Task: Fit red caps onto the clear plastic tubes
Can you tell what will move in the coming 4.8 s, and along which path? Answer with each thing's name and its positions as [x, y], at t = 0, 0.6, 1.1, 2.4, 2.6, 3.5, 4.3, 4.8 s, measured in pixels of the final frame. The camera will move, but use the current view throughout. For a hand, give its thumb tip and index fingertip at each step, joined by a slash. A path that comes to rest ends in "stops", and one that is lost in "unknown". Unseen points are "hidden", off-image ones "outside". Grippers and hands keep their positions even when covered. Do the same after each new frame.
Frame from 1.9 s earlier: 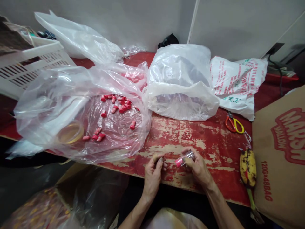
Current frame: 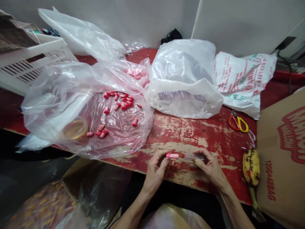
clear plastic tube with red cap: [177, 156] [183, 158] [187, 158] [195, 153] [197, 153] [180, 159] [185, 163] [183, 162]
left hand: [167, 157]/[168, 151] [174, 158]/[176, 152] [178, 158]/[178, 155] [169, 158]/[172, 153] [173, 159]/[176, 154] [169, 159]/[171, 164] [176, 163]/[178, 167] [173, 161]/[173, 158]
right hand: [195, 159]/[194, 155] [189, 161]/[186, 156] [186, 159]/[186, 156] [192, 150]/[194, 152] [195, 149]/[195, 152] [191, 165]/[186, 160] [186, 166]/[185, 160] [184, 164]/[183, 163]

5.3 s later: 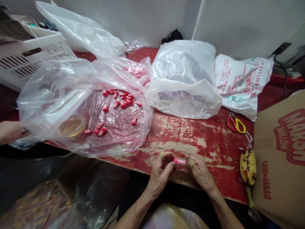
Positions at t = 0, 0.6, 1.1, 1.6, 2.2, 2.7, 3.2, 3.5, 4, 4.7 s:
right hand: [186, 159]/[187, 166] [186, 162]/[186, 164] [188, 160]/[187, 165] [187, 162]/[185, 163] [187, 161]/[185, 163] [186, 165]/[185, 160] [189, 162]/[188, 170] [188, 163]/[187, 165] [191, 159]/[190, 171] [191, 161]/[188, 167]

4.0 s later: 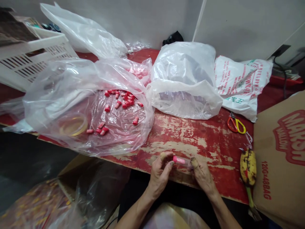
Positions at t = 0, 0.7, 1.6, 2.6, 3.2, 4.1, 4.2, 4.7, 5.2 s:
left hand: [172, 161]/[172, 154] [172, 161]/[172, 158] [170, 160]/[173, 164] [173, 163]/[175, 160] [174, 164]/[177, 164] [174, 165]/[177, 160] stops
right hand: [191, 158]/[190, 170] [192, 160]/[189, 166] [188, 162]/[185, 169] [192, 157]/[191, 170] [188, 161]/[185, 165] [189, 164]/[186, 159] [189, 164]/[187, 160] [191, 168]/[188, 162] [187, 166]/[184, 160]

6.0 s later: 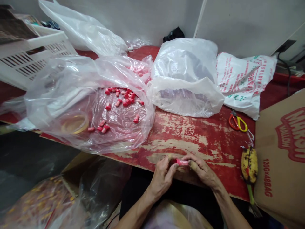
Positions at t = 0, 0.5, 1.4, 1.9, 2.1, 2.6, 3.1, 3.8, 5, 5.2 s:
left hand: [177, 164]/[179, 164] [172, 160]/[174, 158] [176, 163]/[177, 158] [175, 161]/[176, 157] [174, 160]/[175, 156] [175, 161]/[176, 157] [175, 161]/[175, 157] stops
right hand: [188, 162]/[182, 163] [189, 164]/[186, 160] [186, 161]/[184, 158] [187, 160]/[186, 163] [187, 161]/[185, 156] [188, 159]/[188, 162] [190, 158]/[188, 162] [190, 159]/[190, 166] [189, 159]/[189, 165] [188, 161]/[185, 161]

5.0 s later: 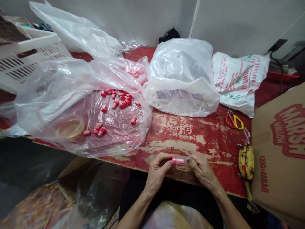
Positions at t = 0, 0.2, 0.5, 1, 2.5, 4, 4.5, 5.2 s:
clear plastic tube with red cap: [181, 160] [180, 160] [180, 160] [180, 160] hidden [196, 151] [196, 150] [197, 164]
left hand: [173, 161]/[173, 158] [172, 160]/[171, 158] [171, 159]/[170, 158] [172, 161]/[171, 159] [167, 155]/[169, 154] [168, 155]/[169, 154] [169, 155]/[170, 154] [189, 166]/[189, 159]
right hand: [188, 159]/[187, 166] [186, 161]/[184, 161] [186, 161]/[184, 160] [186, 163]/[184, 162] [189, 150]/[192, 153] [192, 150]/[193, 151] [196, 146]/[195, 148] [198, 167]/[195, 162]

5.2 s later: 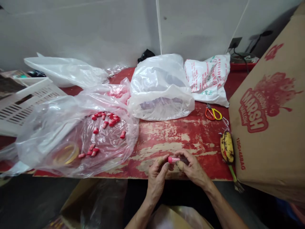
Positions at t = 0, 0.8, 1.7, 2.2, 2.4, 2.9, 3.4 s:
clear plastic tube with red cap: [175, 160] hidden [167, 159] [157, 156] [158, 155] [160, 151] [168, 147]
left hand: [169, 163]/[169, 157] [156, 166]/[158, 163] [151, 170]/[153, 167] [149, 167]/[151, 165] [148, 165]/[150, 163] [147, 159]/[148, 158] [150, 161]/[149, 159]
right hand: [176, 162]/[173, 158] [169, 157]/[167, 152] [162, 163]/[167, 151] [155, 159]/[157, 150] [156, 158]/[158, 150] [157, 151]/[160, 144] [164, 147]/[168, 139]

